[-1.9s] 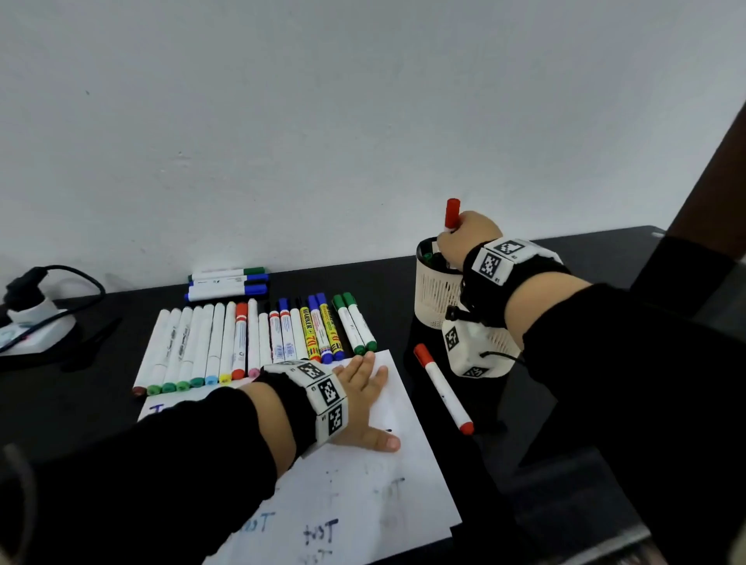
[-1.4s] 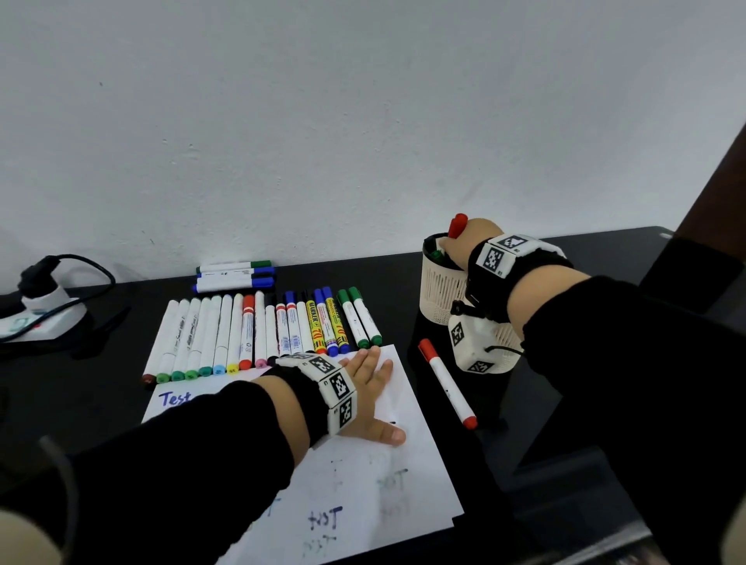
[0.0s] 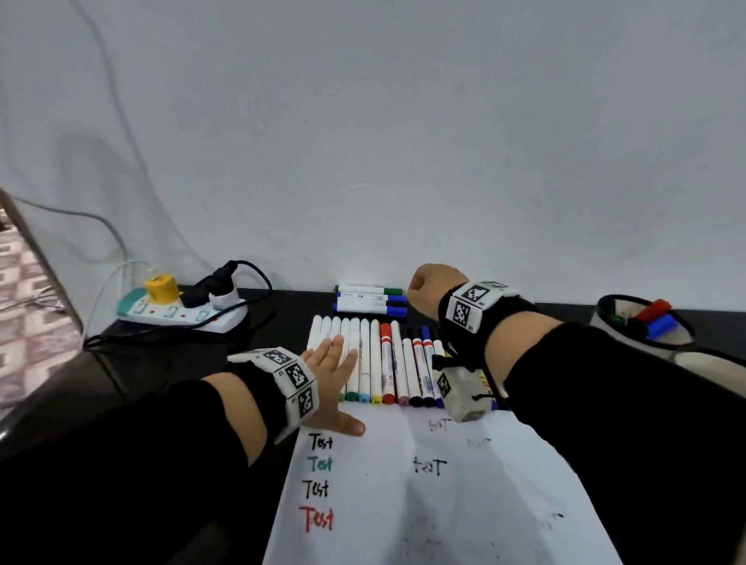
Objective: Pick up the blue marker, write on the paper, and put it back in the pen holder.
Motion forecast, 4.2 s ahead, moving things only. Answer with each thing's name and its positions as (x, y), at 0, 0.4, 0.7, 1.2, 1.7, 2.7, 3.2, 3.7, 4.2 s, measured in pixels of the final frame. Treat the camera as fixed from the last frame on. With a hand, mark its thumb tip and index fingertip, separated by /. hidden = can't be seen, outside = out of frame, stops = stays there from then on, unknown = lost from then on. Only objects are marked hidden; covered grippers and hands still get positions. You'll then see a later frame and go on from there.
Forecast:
white marker with blue cap: (369, 309) (369, 309) (369, 309) (363, 311) (362, 293) (389, 312) (419, 331) (430, 335) (448, 316)
left hand: (363, 427)/(353, 345) (359, 431)/(350, 352) (359, 432)/(351, 353) (359, 432)/(350, 352) (361, 433)/(349, 351) (380, 386)/(382, 403) (408, 416)/(399, 448) (402, 391)/(424, 469) (406, 380)/(423, 444)
right hand: (415, 290)/(413, 291) (369, 306)/(379, 304) (375, 309)/(382, 306) (372, 303)/(379, 309) (372, 303)/(382, 299) (369, 307)/(376, 334) (416, 309)/(422, 372) (437, 308)/(422, 370) (449, 317)/(450, 370)

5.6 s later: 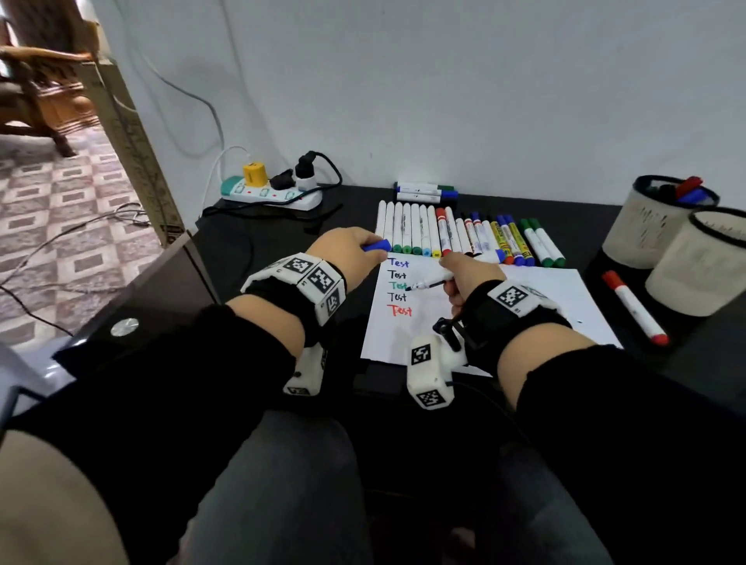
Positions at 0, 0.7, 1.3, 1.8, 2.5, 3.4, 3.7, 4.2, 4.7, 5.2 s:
white marker with blue cap: (441, 280) (440, 291) (445, 293) (446, 295) (454, 294) (457, 296) (464, 291) (525, 191) (561, 157) (585, 147)
left hand: (384, 246)/(380, 236) (389, 249)/(384, 238) (390, 255)/(385, 244) (391, 256)/(386, 245) (390, 257)/(384, 245) (391, 259)/(386, 247) (394, 261)/(390, 251) (451, 230)/(447, 219) (508, 196)/(521, 192) (523, 162)/(525, 182)
right hand: (438, 262)/(442, 277) (424, 283)/(433, 299) (428, 286)/(438, 299) (429, 290)/(441, 298) (434, 291)/(447, 295) (442, 290)/(452, 292) (451, 288)/(452, 291) (507, 180)/(521, 184) (535, 146)/(574, 151) (552, 136)/(583, 143)

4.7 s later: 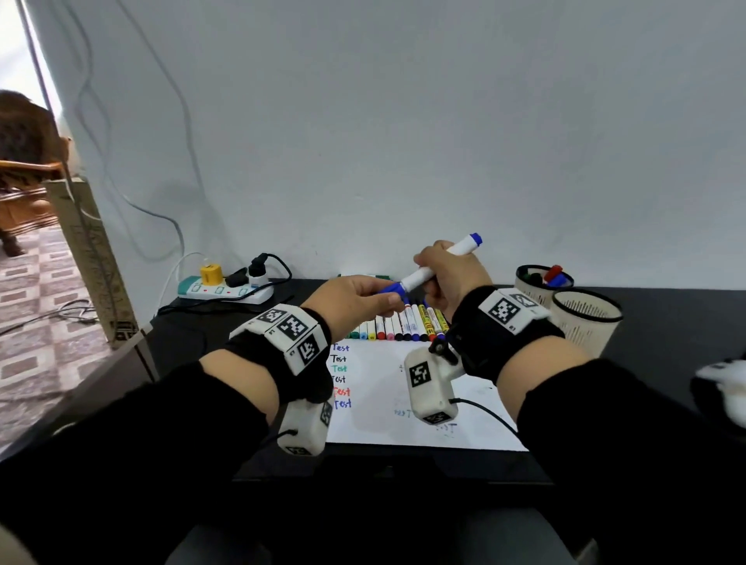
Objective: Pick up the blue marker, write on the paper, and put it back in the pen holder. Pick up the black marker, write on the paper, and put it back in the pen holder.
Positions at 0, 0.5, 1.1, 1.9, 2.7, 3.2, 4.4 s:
white marker with blue cap: (431, 269) (447, 261) (413, 258) (544, 245) (549, 259) (545, 262) (535, 277)
left hand: (400, 296)/(407, 294) (407, 273)/(410, 287) (397, 256)/(394, 276) (490, 339)/(470, 312) (492, 396)/(489, 345) stops
right hand: (417, 260)/(437, 265) (429, 253)/(444, 259) (428, 247)/(435, 238) (535, 251)/(534, 247) (537, 268)/(545, 275) (535, 267)/(547, 277) (541, 264)/(541, 270)

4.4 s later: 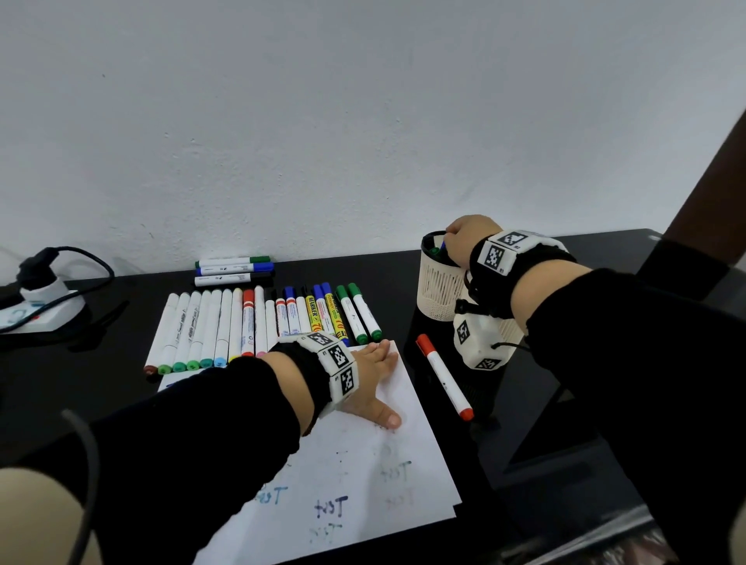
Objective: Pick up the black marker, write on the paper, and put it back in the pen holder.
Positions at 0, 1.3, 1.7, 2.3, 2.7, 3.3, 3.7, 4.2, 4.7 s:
white marker with black cap: (232, 278) (232, 278) (232, 278) (226, 280) (226, 245) (230, 224) (240, 263) (241, 273) (238, 220)
left hand: (398, 423)/(394, 345) (197, 384)/(190, 315) (198, 386)/(193, 316) (198, 386)/(194, 316) (199, 372)/(184, 308) (190, 284)/(195, 311) (174, 327)/(184, 343) (150, 333)/(175, 374) (125, 303)/(135, 353)
right hand: (449, 234)/(451, 239) (224, 273)/(237, 271) (217, 267)/(219, 264) (217, 271)/(211, 270) (211, 258)/(225, 250) (185, 241)/(191, 250) (187, 246)/(206, 284) (160, 247)/(187, 312) (164, 241)/(176, 257)

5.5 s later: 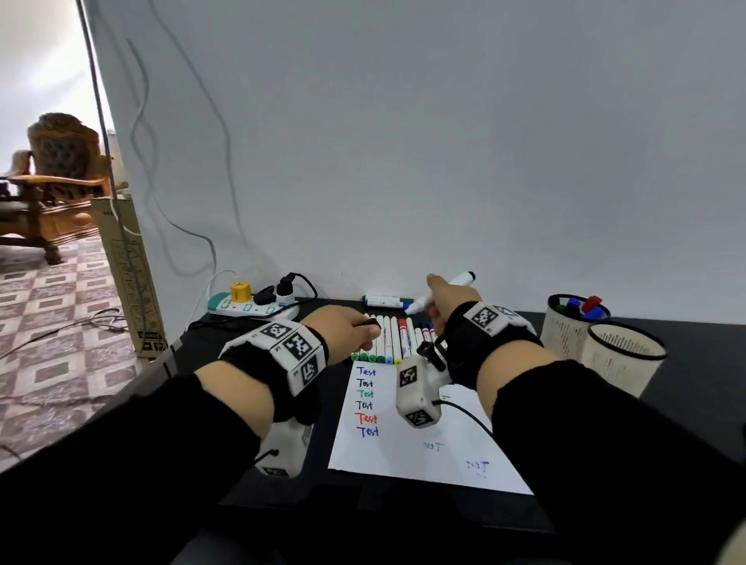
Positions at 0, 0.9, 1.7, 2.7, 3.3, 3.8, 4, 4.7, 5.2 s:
white marker with black cap: (439, 294) (415, 399) (398, 409) (402, 412) (398, 416) (400, 405) (402, 411) (406, 411) (408, 412)
left hand: (377, 322)/(370, 341) (360, 353)/(358, 363) (361, 358)/(359, 373) stops
right hand: (424, 274)/(425, 305) (399, 392)/(402, 411) (374, 395)/(388, 426) (383, 408)/(392, 426) (379, 411)/(391, 424) (367, 393)/(379, 416) (372, 402)/(394, 419) (381, 412)/(397, 416) (386, 413)/(403, 417)

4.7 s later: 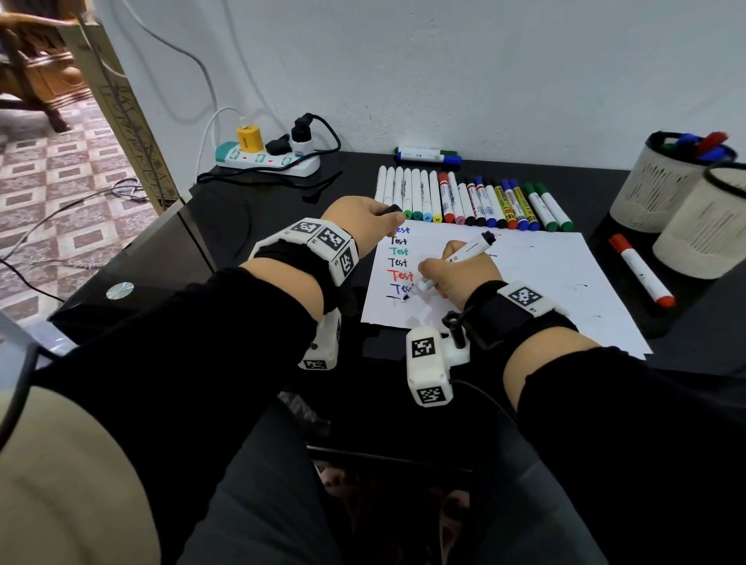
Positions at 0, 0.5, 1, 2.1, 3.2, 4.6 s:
white marker with black cap: (449, 266) (452, 267) (459, 263) (525, 144) (582, 83) (602, 197)
left hand: (400, 206)/(395, 223) (400, 206)/(396, 224) (401, 207)/(394, 225) (452, 193)/(454, 185) (502, 100)/(511, 118) (520, 211)/(488, 186)
right hand: (419, 266)/(439, 269) (425, 268)/(447, 270) (434, 264)/(451, 267) (488, 132)/(504, 145) (565, 70)/(583, 77) (598, 201)/(618, 213)

